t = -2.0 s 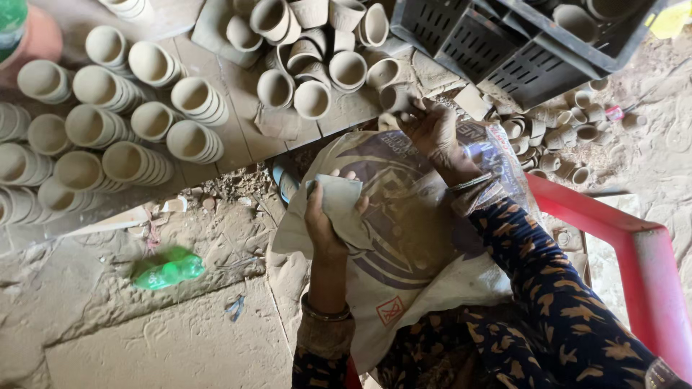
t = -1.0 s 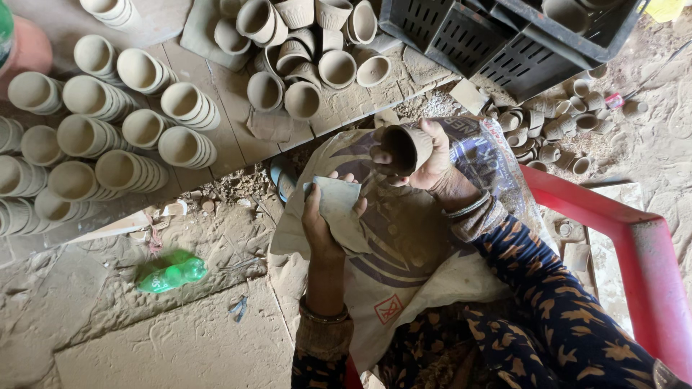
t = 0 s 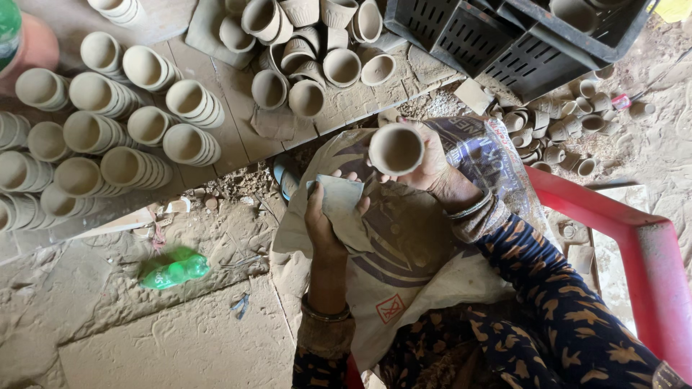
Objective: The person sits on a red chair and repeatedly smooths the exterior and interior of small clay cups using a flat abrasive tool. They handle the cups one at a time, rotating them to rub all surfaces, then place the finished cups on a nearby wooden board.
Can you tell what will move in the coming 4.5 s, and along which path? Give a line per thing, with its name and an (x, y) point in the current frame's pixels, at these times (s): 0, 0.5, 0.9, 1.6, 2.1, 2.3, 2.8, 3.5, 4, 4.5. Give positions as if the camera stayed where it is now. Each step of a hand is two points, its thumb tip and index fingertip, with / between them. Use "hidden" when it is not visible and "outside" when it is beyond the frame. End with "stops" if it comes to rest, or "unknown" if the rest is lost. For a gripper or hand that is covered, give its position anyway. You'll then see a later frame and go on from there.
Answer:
grey sandpaper sheet: (343, 209) (344, 207) (346, 211) (350, 220) (353, 231) (353, 228) (344, 207) (345, 214) (368, 215) (384, 213)
small clay cup: (396, 150) (375, 138) (378, 123) outside outside outside outside outside hidden hidden
ribbed clay cup: (262, 17) (262, 17) (262, 17) (262, 17) (262, 17) (262, 17) (255, 15) (287, 75) (474, 157) (501, 165)
left hand: (314, 184)/(336, 172) (315, 185)/(338, 171) (317, 187)/(340, 174) (325, 192)/(344, 183) (327, 207)/(346, 195) (326, 206)/(347, 196) (315, 185)/(336, 175) (317, 183)/(341, 172) (339, 190)/(361, 176) (357, 193)/(374, 175)
right hand: (410, 117)/(381, 131) (400, 121)/(375, 119) (404, 114)/(375, 118) outside outside outside (276, 14)/(267, 14) (336, 67)/(312, 57) (478, 113)/(423, 138) (497, 115)/(455, 123)

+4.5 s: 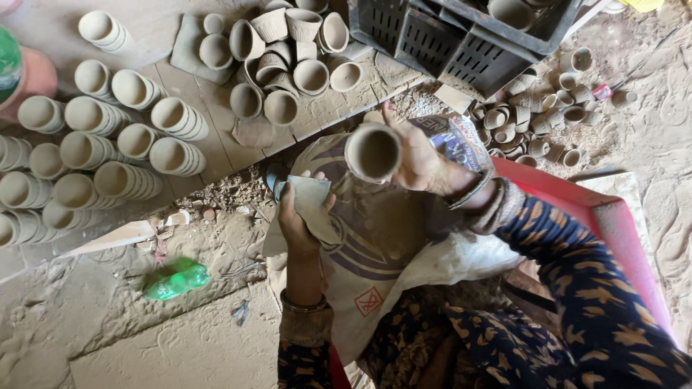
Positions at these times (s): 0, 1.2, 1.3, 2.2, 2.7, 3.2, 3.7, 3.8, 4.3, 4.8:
grey sandpaper sheet: (313, 205) (408, 214) (419, 218) (447, 227) (424, 201) (442, 242) (436, 240) (460, 215) (407, 224) (432, 221)
ribbed clay cup: (374, 152) (421, 174) (436, 180) hidden hidden hidden hidden hidden hidden hidden
left hand: (284, 186)/(304, 171) (398, 155)/(421, 132) (413, 154)/(425, 132) (423, 153)/(433, 136) (430, 172)/(439, 148) (470, 249)/(481, 210) (418, 176)/(423, 163) (457, 210)/(451, 184) (415, 150)/(428, 149) (446, 191)/(453, 156)
right hand: (391, 113)/(361, 122) (421, 201)/(433, 160) (426, 192)/(426, 159) (439, 177)/(435, 175) (428, 184)/(427, 168) (412, 184)/(416, 170) (425, 191)/(420, 186) (431, 196)/(420, 192) (422, 197)/(417, 178) (432, 188)/(422, 176)

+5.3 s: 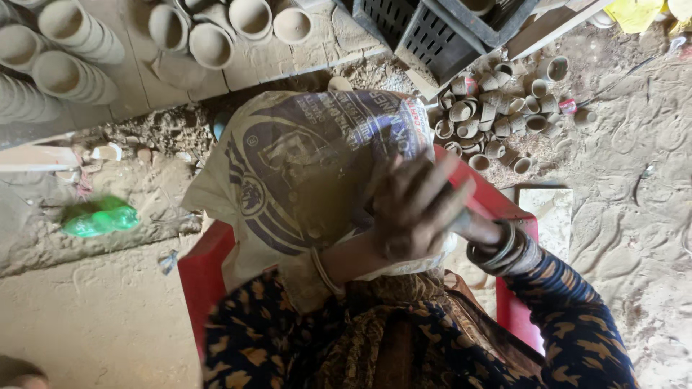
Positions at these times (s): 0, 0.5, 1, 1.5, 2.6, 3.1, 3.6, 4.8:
grey sandpaper sheet: (456, 219) (390, 212) (357, 176) hidden (412, 143) (368, 153) (389, 168) (371, 163)
ribbed clay cup: hidden (406, 194) (436, 182) (420, 171) (414, 183) (430, 171) (431, 166) (406, 163)
left hand: (440, 201)/(445, 172) (402, 143)/(415, 144) (357, 142)/(365, 126) (400, 168)/(402, 120) (440, 171)/(429, 123) (337, 136)/(349, 98) (369, 168)/(371, 117) (372, 172)/(351, 140)
right hand: (411, 188)/(400, 169) (400, 206)/(389, 188) (461, 152)/(413, 162) (433, 155)/(405, 150) (424, 163)/(409, 149) (419, 194)/(418, 151) (455, 135)/(406, 152) (404, 191)/(411, 147)

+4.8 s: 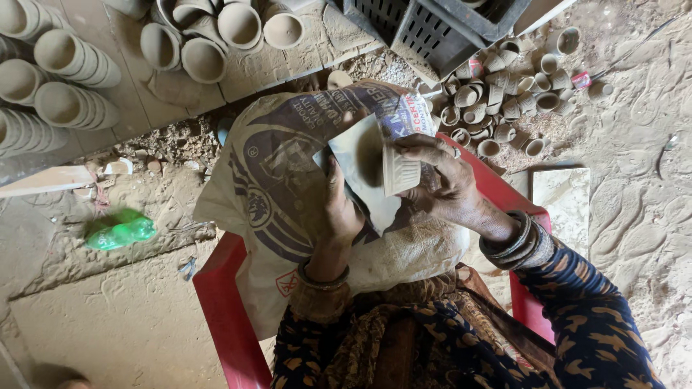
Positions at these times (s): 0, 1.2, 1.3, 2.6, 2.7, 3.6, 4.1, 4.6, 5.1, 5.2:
grey sandpaper sheet: (364, 171) (370, 185) (374, 184) (426, 232) (407, 215) (417, 196) (423, 184) (422, 186) (433, 176) (430, 171)
ribbed clay cup: (400, 170) (388, 181) (393, 183) hidden hidden (419, 174) (432, 173) (431, 169) hidden hidden
left hand: (367, 180)/(342, 149) (360, 172)/(373, 142) (361, 174)/(372, 138) (402, 162)/(407, 129) (394, 148)/(407, 127) (399, 178)/(395, 143) (435, 209)/(433, 186) (439, 205)/(438, 186) (429, 183)/(438, 161) (423, 203)/(431, 171)
right hand: (401, 198)/(404, 154) (405, 200)/(391, 157) (408, 202)/(391, 159) (416, 192)/(410, 187) (417, 191)/(411, 187) (441, 157)/(422, 150) (428, 164)/(427, 144) (435, 151)/(417, 152) (444, 145)/(413, 146) (446, 150)/(414, 149)

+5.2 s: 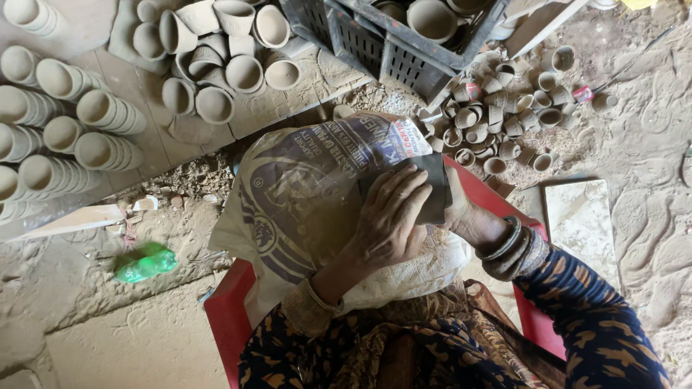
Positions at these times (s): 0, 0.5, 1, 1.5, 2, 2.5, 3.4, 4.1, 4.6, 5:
grey sandpaper sheet: (424, 188) (419, 195) (406, 217) (418, 200) (411, 190) (422, 211) (398, 186) (413, 202) (421, 223) (413, 213)
ribbed clay cup: hidden hidden (428, 204) (440, 189) (432, 173) (436, 190) (425, 179) (438, 183) (440, 196) (442, 186)
left hand: (420, 219)/(423, 188) (410, 223)/(416, 197) (408, 240)/(417, 217) (428, 217)/(429, 226) (425, 201)/(430, 198) (427, 221)/(435, 211) (427, 198)/(424, 187) (425, 220)/(428, 210) (422, 218)/(416, 203) (421, 206)/(422, 195)
right hand: (445, 169)/(415, 170) (439, 165)/(410, 173) (430, 175)/(410, 181) (455, 173)/(434, 166) (434, 164)/(424, 156) (430, 179)/(426, 170) (440, 149)/(413, 163) (443, 180)/(426, 164) (443, 192)/(426, 172) (439, 194)/(433, 166)

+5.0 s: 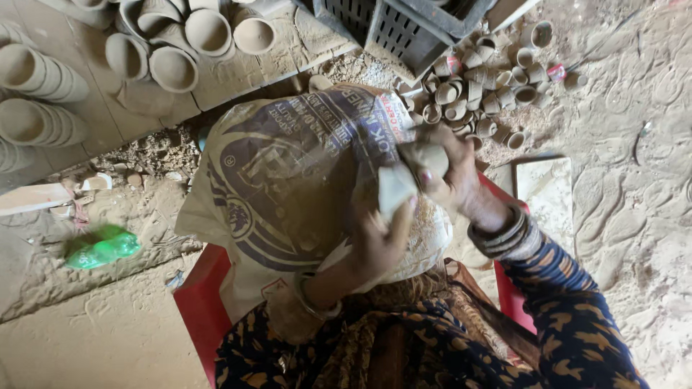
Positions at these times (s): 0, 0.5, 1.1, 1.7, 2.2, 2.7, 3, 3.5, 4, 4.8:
grey sandpaper sheet: (395, 189) (317, 172) (392, 182) (378, 179) (386, 187) (408, 214) (370, 174) (339, 174) (341, 186) (324, 195)
ribbed clay cup: (425, 161) (429, 162) (399, 169) (409, 167) (422, 167) (421, 186) (404, 164) (417, 165) (420, 161) (422, 158)
left hand: (403, 181)/(405, 170) (328, 182)/(334, 178) (401, 188)/(399, 175) (394, 194)/(400, 186) (401, 198)/(405, 189) (406, 212)/(406, 206) (391, 187)/(399, 185) (349, 184)/(351, 179) (341, 201)/(349, 195) (322, 201)/(333, 196)
right hand: (421, 169)/(415, 140) (409, 186)/(427, 132) (407, 147)/(392, 157) (412, 163)/(400, 140) (421, 174)/(407, 143) (430, 177)/(405, 166) (402, 165)/(392, 142) (417, 148)/(407, 147) (438, 129)/(401, 168) (439, 114)/(397, 142)

